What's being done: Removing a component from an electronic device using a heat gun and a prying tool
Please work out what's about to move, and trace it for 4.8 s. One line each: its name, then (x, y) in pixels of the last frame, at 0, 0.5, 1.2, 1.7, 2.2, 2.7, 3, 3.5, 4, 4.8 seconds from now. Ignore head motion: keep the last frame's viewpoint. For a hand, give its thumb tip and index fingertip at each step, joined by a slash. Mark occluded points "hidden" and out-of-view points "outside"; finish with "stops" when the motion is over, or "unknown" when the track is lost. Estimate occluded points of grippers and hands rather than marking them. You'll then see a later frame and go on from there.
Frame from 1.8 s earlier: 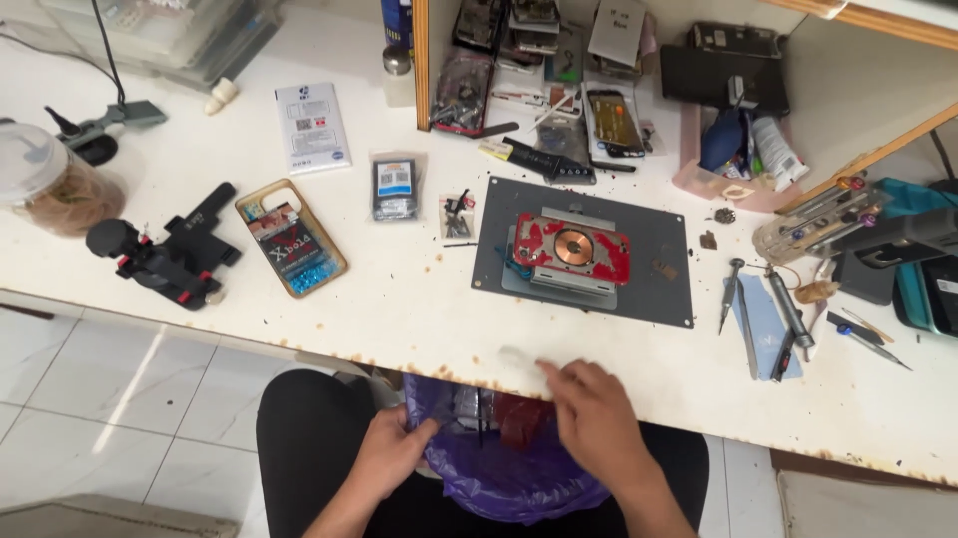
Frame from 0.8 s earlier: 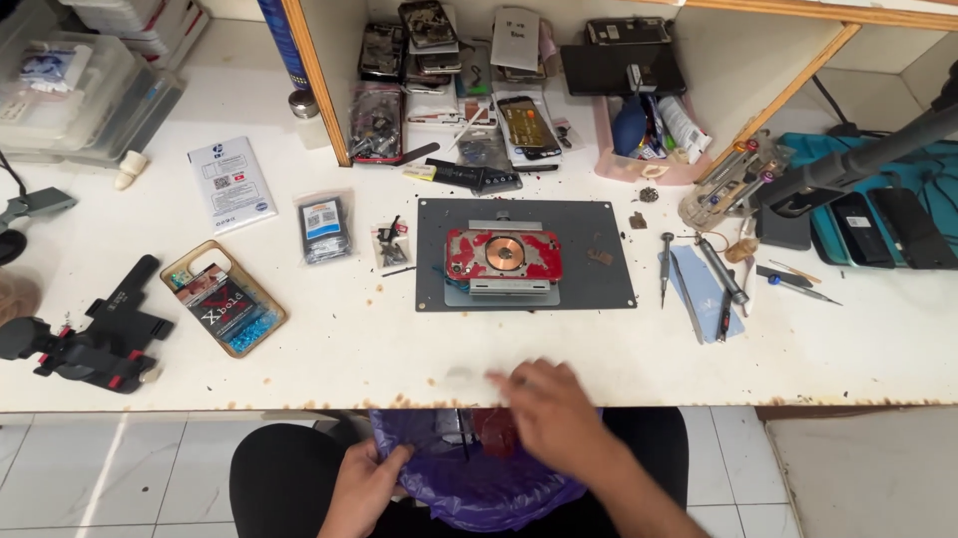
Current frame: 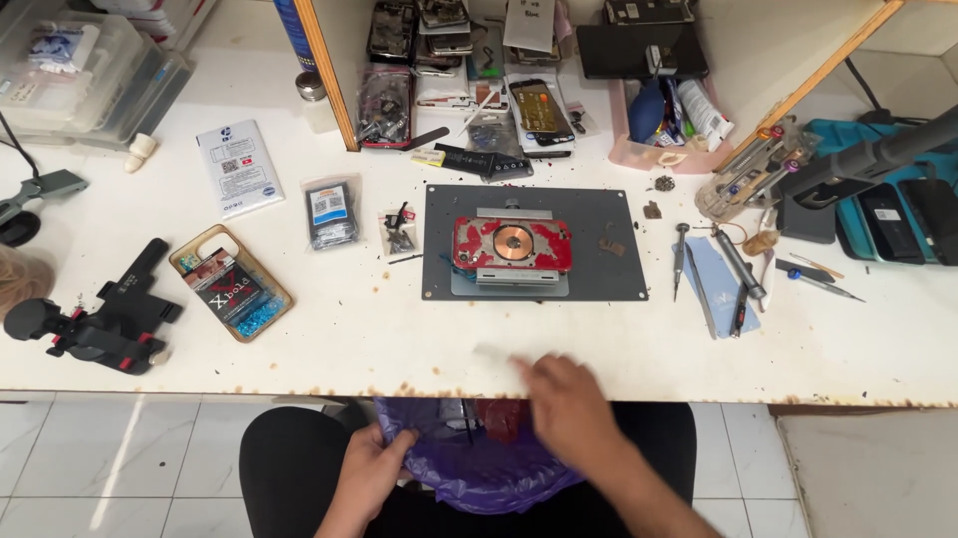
trash bin with purple liner: (479, 453) (468, 446) (452, 439) (422, 452) (438, 447) (536, 428) (556, 426) (534, 410) stops
white toothbrush: (512, 360) (516, 349) (529, 327) (580, 233) (621, 284) (667, 295) (665, 295) (656, 294) (662, 283) (663, 291)
left hand: (414, 430)/(416, 443) (420, 424)/(421, 444) (419, 424)/(421, 441) (418, 429)/(423, 444) (425, 413)/(417, 432) (465, 395)/(455, 398) (456, 418)/(444, 421) (477, 419)/(465, 420) (470, 428)/(453, 427) (506, 423)/(506, 409)
right hand: (538, 388)/(512, 359) (541, 375)/(517, 348) (553, 348)/(534, 322) (596, 256)/(582, 228) (627, 304)/(624, 275) (662, 312)/(669, 292) (656, 311)/(665, 291) (659, 318)/(663, 289) (672, 310)/(672, 288) (556, 401)/(523, 406)

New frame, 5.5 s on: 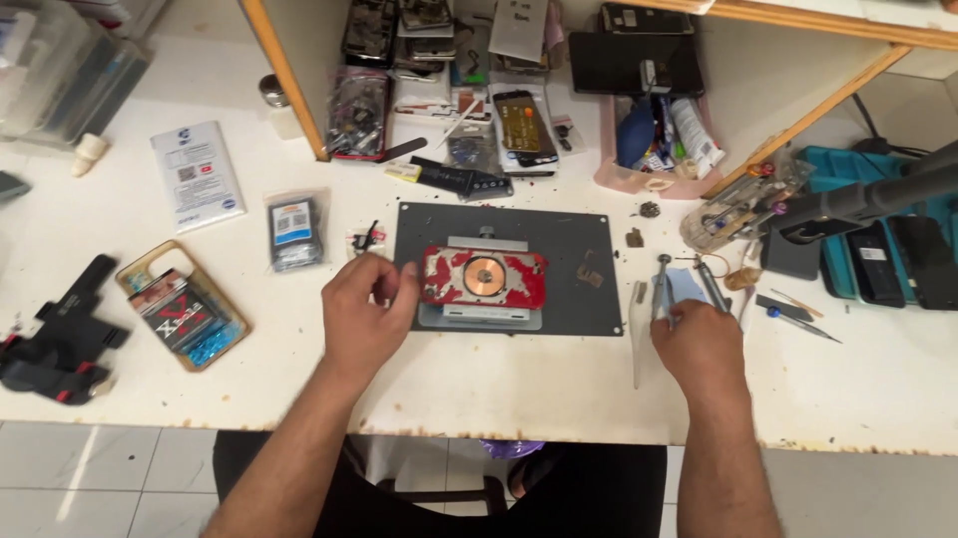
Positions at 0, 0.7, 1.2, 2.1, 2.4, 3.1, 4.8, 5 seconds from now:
metal scalpel: (669, 297) (669, 320) (678, 314) (676, 314) (678, 316) (618, 314) (593, 347) (598, 331)
left hand: (410, 264)/(396, 292) (419, 341)/(410, 363) (431, 355)/(420, 377) (446, 360)/(465, 361) (470, 334)/(490, 323) (401, 343)/(400, 338) (447, 476)/(455, 469) (474, 494)/(477, 485)
right hand: (664, 324)/(669, 315) (671, 348)/(678, 330) (681, 340)/(688, 326) (684, 341)/(689, 316) (683, 341)/(685, 319) (612, 320)/(617, 316) (593, 350)/(600, 336) (595, 336)/(605, 327)

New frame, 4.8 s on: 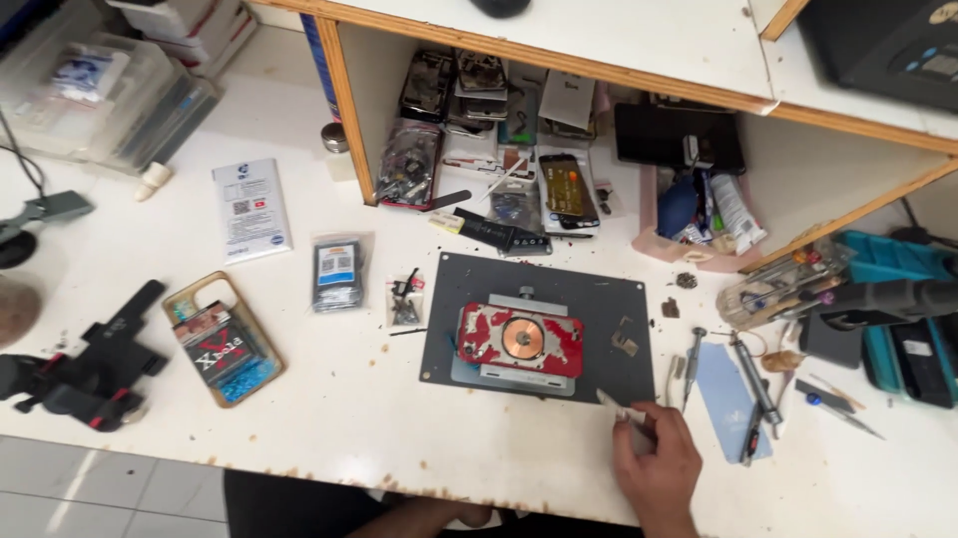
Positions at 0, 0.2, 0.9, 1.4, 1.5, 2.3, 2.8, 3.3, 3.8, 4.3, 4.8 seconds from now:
metal scalpel: (629, 418) (634, 401) (639, 388) (600, 370) (597, 369) (612, 389) (596, 389) (589, 375) (634, 375) (615, 370) (648, 339)
red phone clamped in metal holder: (522, 341) (522, 341) (522, 341) (525, 338) (526, 337) (526, 338) (525, 337) (527, 336) (525, 343) (531, 341) (552, 377)
left hand: outside/(478, 533) outside (519, 362)/(533, 389) (525, 384)/(525, 388) (515, 384)/(519, 386) (520, 360)/(531, 381) (522, 363)/(536, 383) (524, 364)/(534, 379) (494, 401)/(487, 404) (537, 284)/(523, 291) (511, 336)/(513, 346)
right hand: (627, 420)/(635, 406) (631, 406)/(641, 397) (634, 393)/(632, 373) (601, 374)/(596, 355) (597, 375)/(594, 355) (617, 396)/(610, 380) (608, 404)/(599, 382) (604, 398)/(596, 380) (600, 392)/(625, 416) (568, 373)/(589, 386) (604, 352)/(623, 360)

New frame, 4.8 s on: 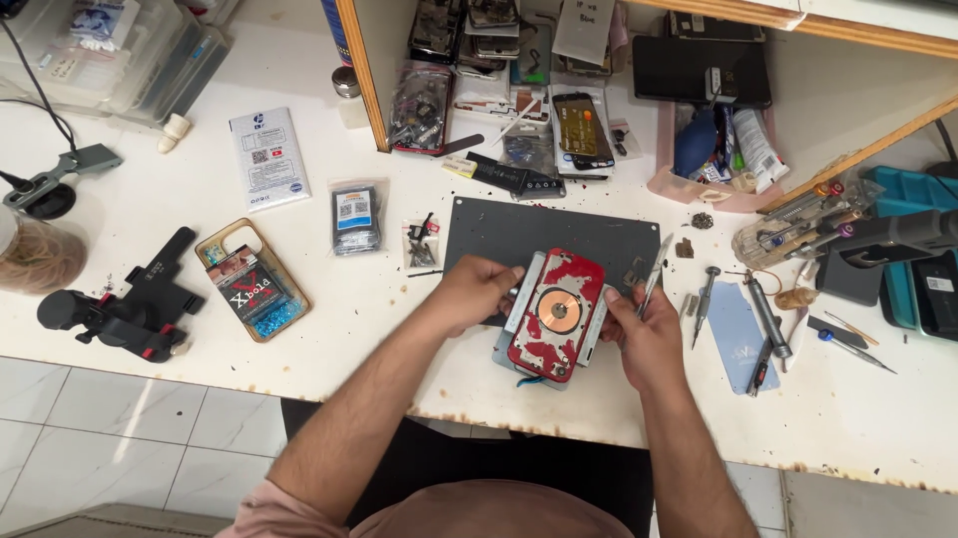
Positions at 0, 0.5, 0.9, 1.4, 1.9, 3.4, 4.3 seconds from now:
metal scalpel: (653, 278) (634, 263) (599, 287) (584, 289) (584, 289) (584, 287) (609, 301)
left hand: (517, 275)/(520, 287) (518, 282)/(518, 286) (520, 289)/(514, 281) stops
right hand: (609, 292)/(628, 300) (607, 272)/(615, 295) (614, 302)/(599, 279) (610, 308)/(591, 288) (612, 311)/(590, 289) (615, 306)/(592, 287) (618, 309)/(610, 289)

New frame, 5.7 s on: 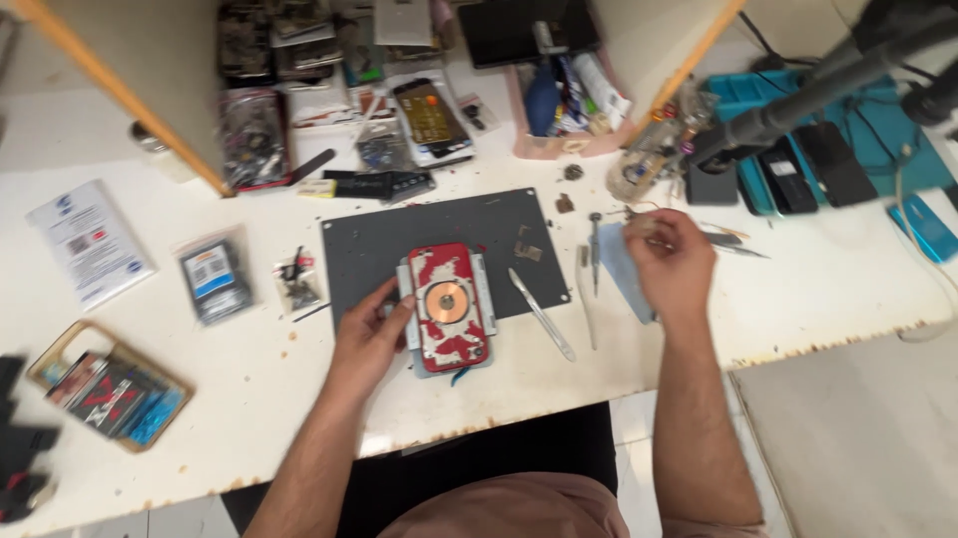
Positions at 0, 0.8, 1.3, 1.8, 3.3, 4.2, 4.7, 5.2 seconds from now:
small amber dropper bottle: (647, 232) (486, 253) (480, 256) (476, 257) (610, 220) (692, 215) stops
left hand: (411, 302)/(403, 284) (424, 297)/(412, 275) (417, 298)/(408, 278) (420, 302)/(411, 282) (412, 294)/(396, 273) (411, 285)/(391, 258) (403, 197)/(389, 202) (437, 157)/(437, 127)
right hand: (631, 237)/(648, 215) (485, 257)/(483, 233) (475, 251)/(475, 245) (467, 251)/(467, 245) (602, 226)/(620, 200) (703, 201)/(737, 188) (529, 285)/(547, 209) (669, 109)/(618, 48)

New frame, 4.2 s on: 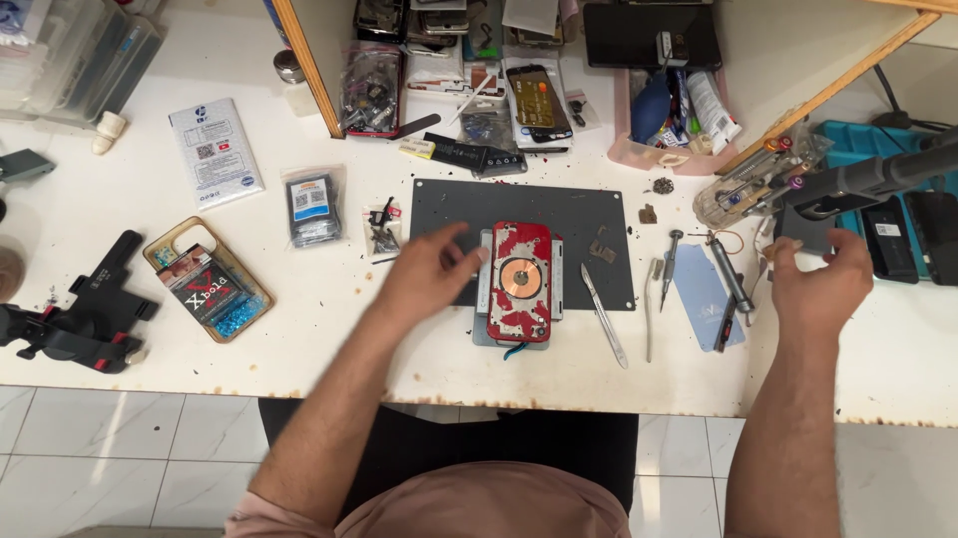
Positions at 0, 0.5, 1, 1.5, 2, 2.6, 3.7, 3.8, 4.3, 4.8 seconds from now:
metal scalpel: (605, 317) (605, 317) (605, 317) (605, 317) (605, 317) (605, 317) (600, 308) (605, 302) (580, 266) (552, 263)
left hand: (486, 251)/(469, 224) (501, 166)/(485, 168) (553, 129)/(557, 103) (629, 173)/(652, 107) (520, 143)/(522, 201) (433, 181)/(543, 168) (482, 260)/(470, 254) (481, 261)/(476, 257) (485, 268)/(478, 254) (488, 266)/(482, 254)
right hand: (790, 240)/(831, 234) (597, 279)/(634, 209) (819, 118)/(773, 52) (691, 85)/(604, 88) (583, 170)/(595, 153) (536, 255)/(542, 220) (614, 331)/(613, 314) (616, 325)/(613, 312) (588, 270)/(584, 257) (580, 283)/(560, 265)

